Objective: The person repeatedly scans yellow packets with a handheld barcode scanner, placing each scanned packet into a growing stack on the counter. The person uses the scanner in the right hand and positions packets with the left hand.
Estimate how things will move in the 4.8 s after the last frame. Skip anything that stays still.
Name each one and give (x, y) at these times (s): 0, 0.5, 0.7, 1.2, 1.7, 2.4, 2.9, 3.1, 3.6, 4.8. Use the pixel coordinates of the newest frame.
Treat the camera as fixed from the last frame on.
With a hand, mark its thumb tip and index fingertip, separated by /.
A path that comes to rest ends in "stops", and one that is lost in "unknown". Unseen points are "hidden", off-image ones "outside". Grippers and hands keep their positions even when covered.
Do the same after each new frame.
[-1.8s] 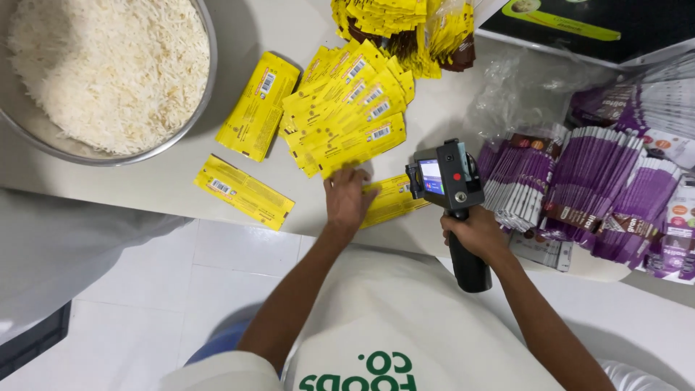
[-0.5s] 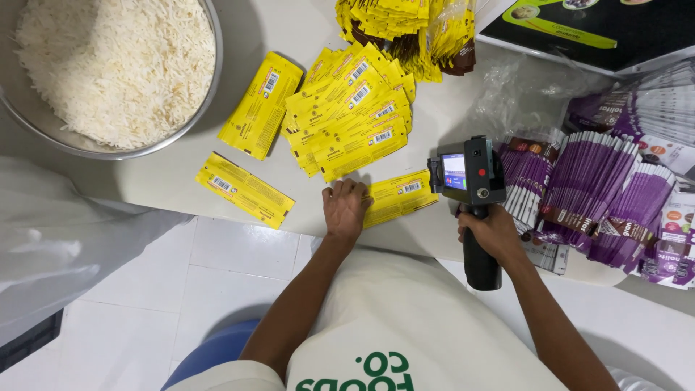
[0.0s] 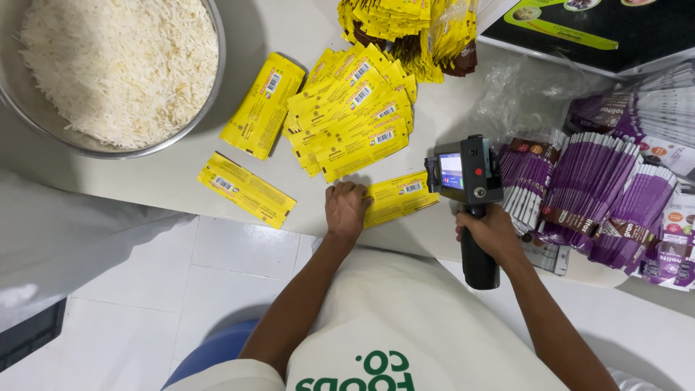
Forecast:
black handheld scanner: (470, 181) (473, 182) (473, 182) (436, 188) (451, 179) (471, 182) (412, 190) (442, 179) (445, 186) (426, 185)
yellow packet: (394, 198) (394, 198) (395, 198) (358, 149) (358, 149) (358, 149) hidden hidden hidden hidden
yellow packet: hidden hidden hidden (393, 201) (393, 201) (392, 195) (355, 152) (355, 152) hidden hidden
yellow packet: hidden hidden hidden hidden hidden hidden (388, 205) (388, 205) (350, 154) (350, 149)
left hand: (371, 200)/(364, 193) (369, 200)/(363, 196) (369, 202)/(364, 198) (374, 199)/(368, 190) (368, 201)/(363, 198) (360, 191)/(359, 190) (373, 205)/(366, 195) (371, 205)/(364, 195) (362, 187)/(357, 181) (376, 203)/(368, 193)
right hand: (450, 218)/(458, 232) (449, 219)/(459, 226) (450, 222)/(461, 226) (428, 225)/(435, 232) (441, 217)/(447, 221) (445, 220)/(456, 225) (412, 227)/(417, 229) (434, 216)/(440, 216) (432, 222)/(437, 225) (421, 221)/(427, 228)

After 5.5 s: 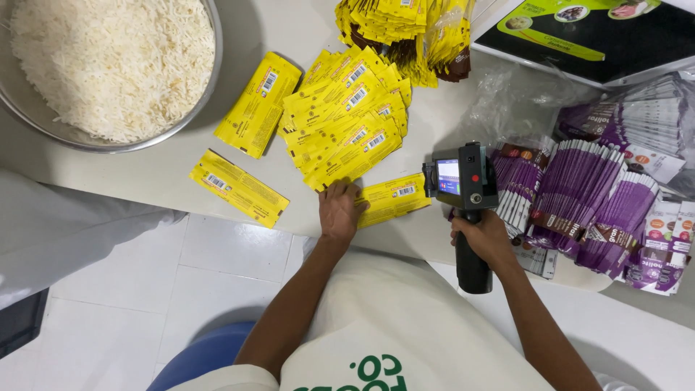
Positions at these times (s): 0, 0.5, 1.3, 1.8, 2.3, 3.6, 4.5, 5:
black handheld scanner: (466, 187) (467, 187) (424, 189) (447, 183) (409, 189) (468, 183) (404, 191) (465, 180)
yellow packet: (389, 200) (389, 200) (389, 200) (388, 201) (355, 159) (355, 159) hidden hidden
right hand: (451, 224)/(451, 234) (445, 224)/(455, 225) (414, 226)/(421, 233) (435, 216)/(442, 223) (406, 226)/(413, 232) (443, 221)/(456, 220) (403, 227)/(408, 233) (445, 216)/(453, 221)

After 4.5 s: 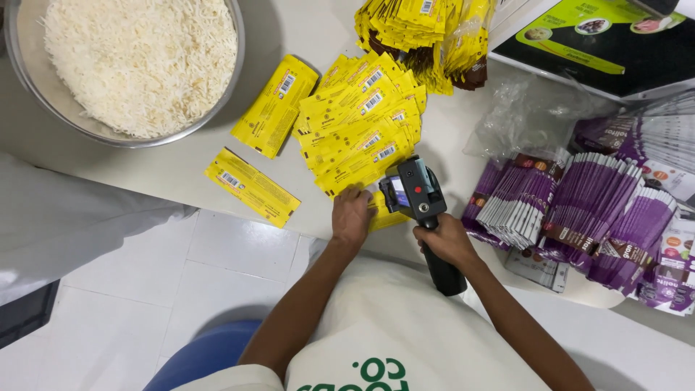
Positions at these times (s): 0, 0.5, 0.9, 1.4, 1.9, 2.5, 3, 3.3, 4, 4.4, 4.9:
black handheld scanner: (416, 197) (477, 189) (478, 189) (479, 190) (480, 191) (418, 196) (482, 190) (455, 192) (466, 190) (481, 197) (475, 202)
yellow packet: (387, 214) (387, 214) (387, 214) (387, 214) (371, 168) (367, 161) (367, 161) hidden hidden hidden hidden
yellow packet: hidden hidden hidden hidden (392, 209) (392, 209) (396, 199) (375, 157) (375, 157) (375, 157) hidden
yellow packet: hidden hidden hidden hidden hidden hidden hidden (398, 204) (398, 204) (385, 165) (383, 155)
left hand: (377, 210)/(372, 201) (371, 209)/(368, 203) (372, 208)/(370, 201) (370, 208)/(366, 202) (346, 178)/(344, 172) (376, 208)/(372, 199) (368, 193)/(366, 192) (380, 202)/(378, 192) (378, 203)/(376, 202) (355, 163)/(355, 166) (378, 206)/(374, 192)
right hand: (413, 233)/(418, 239) (456, 224)/(464, 230) (454, 226)/(464, 228) (455, 229)/(465, 228) (458, 230)/(465, 230) (412, 230)/(419, 234) (455, 227)/(463, 228) (439, 230)/(443, 239) (447, 226)/(451, 230) (456, 233)/(464, 232) (450, 236)/(457, 246)

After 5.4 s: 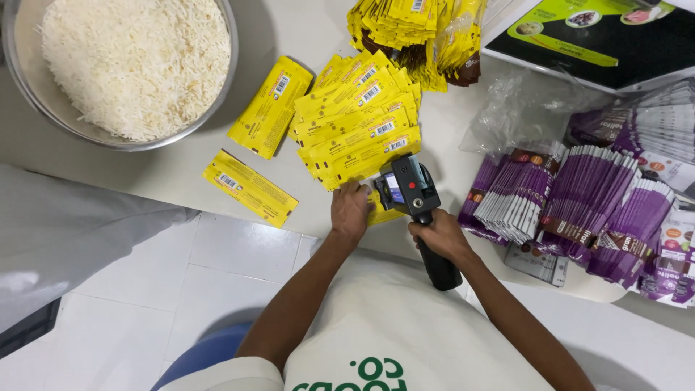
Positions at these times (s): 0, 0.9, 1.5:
black handheld scanner: (410, 192) (444, 190) (465, 183)
yellow packet: (381, 206) (373, 157) (372, 160)
left hand: (373, 204)/(369, 195) (367, 186)/(360, 170) (365, 197)/(370, 187)
right hand: (407, 231)/(412, 234) (432, 225)/(438, 227) (451, 220)/(449, 213)

